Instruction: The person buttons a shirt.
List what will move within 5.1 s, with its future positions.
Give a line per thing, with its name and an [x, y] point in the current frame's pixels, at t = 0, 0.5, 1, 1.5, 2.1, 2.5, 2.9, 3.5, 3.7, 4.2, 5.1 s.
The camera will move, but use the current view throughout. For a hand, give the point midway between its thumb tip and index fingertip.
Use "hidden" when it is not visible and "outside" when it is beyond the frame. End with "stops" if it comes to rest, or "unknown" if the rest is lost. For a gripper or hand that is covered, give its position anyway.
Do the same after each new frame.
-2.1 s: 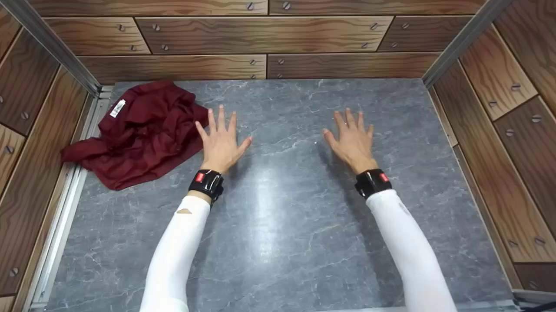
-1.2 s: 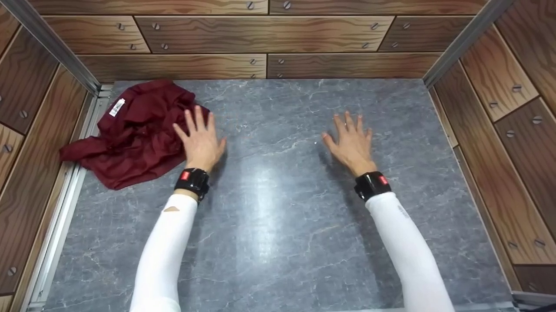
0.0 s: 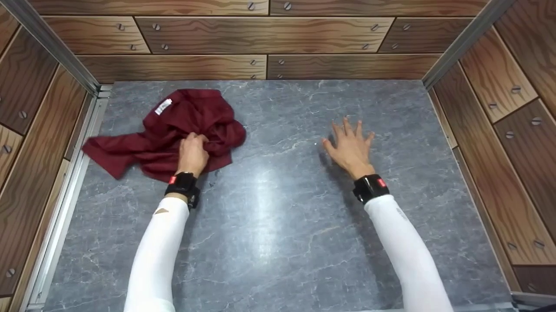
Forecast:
dark red short-sleeved shirt: [181, 136] [224, 140] [266, 149] [271, 155] [270, 161] [271, 162] [273, 165] [274, 167] [276, 166] [278, 166] [282, 146]
left hand: [216, 151] [256, 158] [293, 174] [264, 145] [256, 142] [262, 142] [266, 148] [269, 142] [264, 134] [267, 142] [239, 98]
right hand: [335, 137] [334, 143] [318, 137] [318, 138] [301, 156] [306, 136] [299, 140] [304, 142] [320, 131] [328, 136] [350, 98]

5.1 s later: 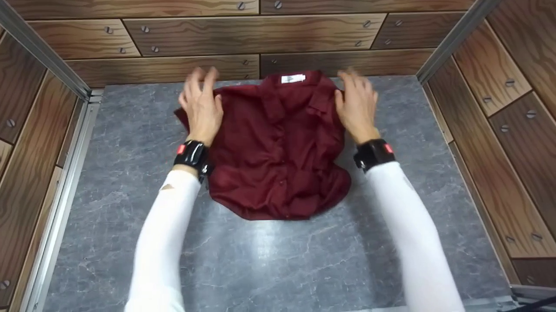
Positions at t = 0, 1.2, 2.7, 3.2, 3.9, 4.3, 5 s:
dark red short-sleeved shirt: [276, 147] [272, 158] [277, 151] [278, 151] [276, 141] [277, 140] [273, 134]
left hand: [232, 99] [208, 138] [256, 165] [269, 188] [250, 138] [268, 165] [276, 167]
right hand: [344, 96] [344, 136] [344, 153] [332, 159] [335, 125] [317, 154] [308, 158]

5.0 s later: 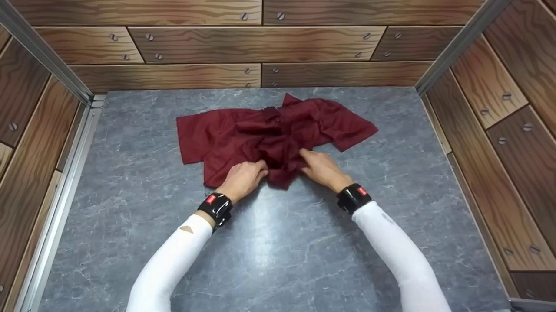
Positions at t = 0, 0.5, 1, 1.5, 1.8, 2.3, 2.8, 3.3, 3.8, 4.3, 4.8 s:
dark red short-sleeved shirt: [273, 142] [275, 152] [284, 176] [284, 177] [283, 170] [284, 166] [281, 169] [279, 175] [280, 176] [279, 182] [279, 182]
left hand: [276, 175] [293, 189] [273, 186] [256, 183] [253, 174] [276, 195] [253, 208] [271, 180] [275, 177] [281, 185] [270, 168]
right hand: [308, 167] [322, 154] [327, 157] [312, 167] [312, 160] [312, 158] [313, 159] [324, 150] [319, 150] [295, 164] [310, 166]

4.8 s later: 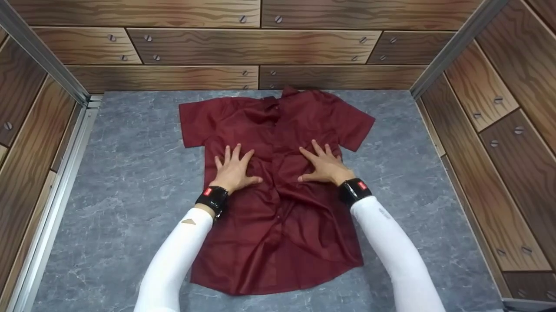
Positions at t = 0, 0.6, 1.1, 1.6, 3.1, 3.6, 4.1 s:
dark red short-sleeved shirt: [276, 184] [279, 184] [279, 182] [280, 196] [274, 177] [275, 169] [276, 171]
left hand: [267, 169] [267, 176] [266, 172] [261, 155] [266, 169] [266, 158] [290, 182]

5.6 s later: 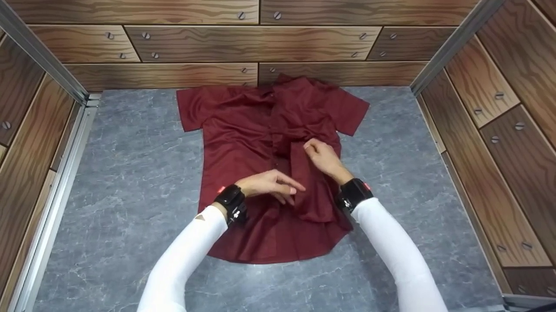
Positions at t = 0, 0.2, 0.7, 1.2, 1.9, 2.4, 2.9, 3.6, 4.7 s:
dark red short-sleeved shirt: [275, 168] [276, 169] [274, 169] [275, 169] [276, 172] [276, 167] [276, 163] [276, 163] [276, 140]
left hand: [307, 195] [303, 206] [297, 213] [290, 183] [283, 174] unknown
right hand: [312, 154] [302, 167] [304, 171] [303, 168] [306, 178] unknown

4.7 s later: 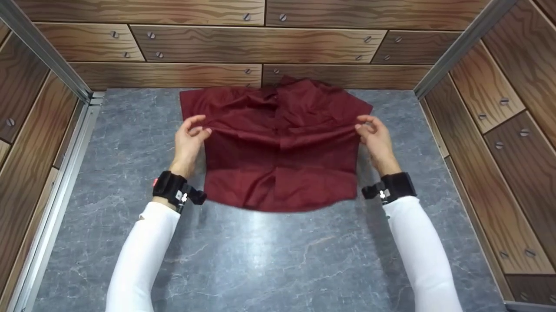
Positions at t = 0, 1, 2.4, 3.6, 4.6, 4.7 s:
dark red short-sleeved shirt: [279, 142] [278, 145] hidden [281, 179] stops
left hand: [219, 130] [224, 168] unknown
right hand: [362, 128] [355, 176] unknown

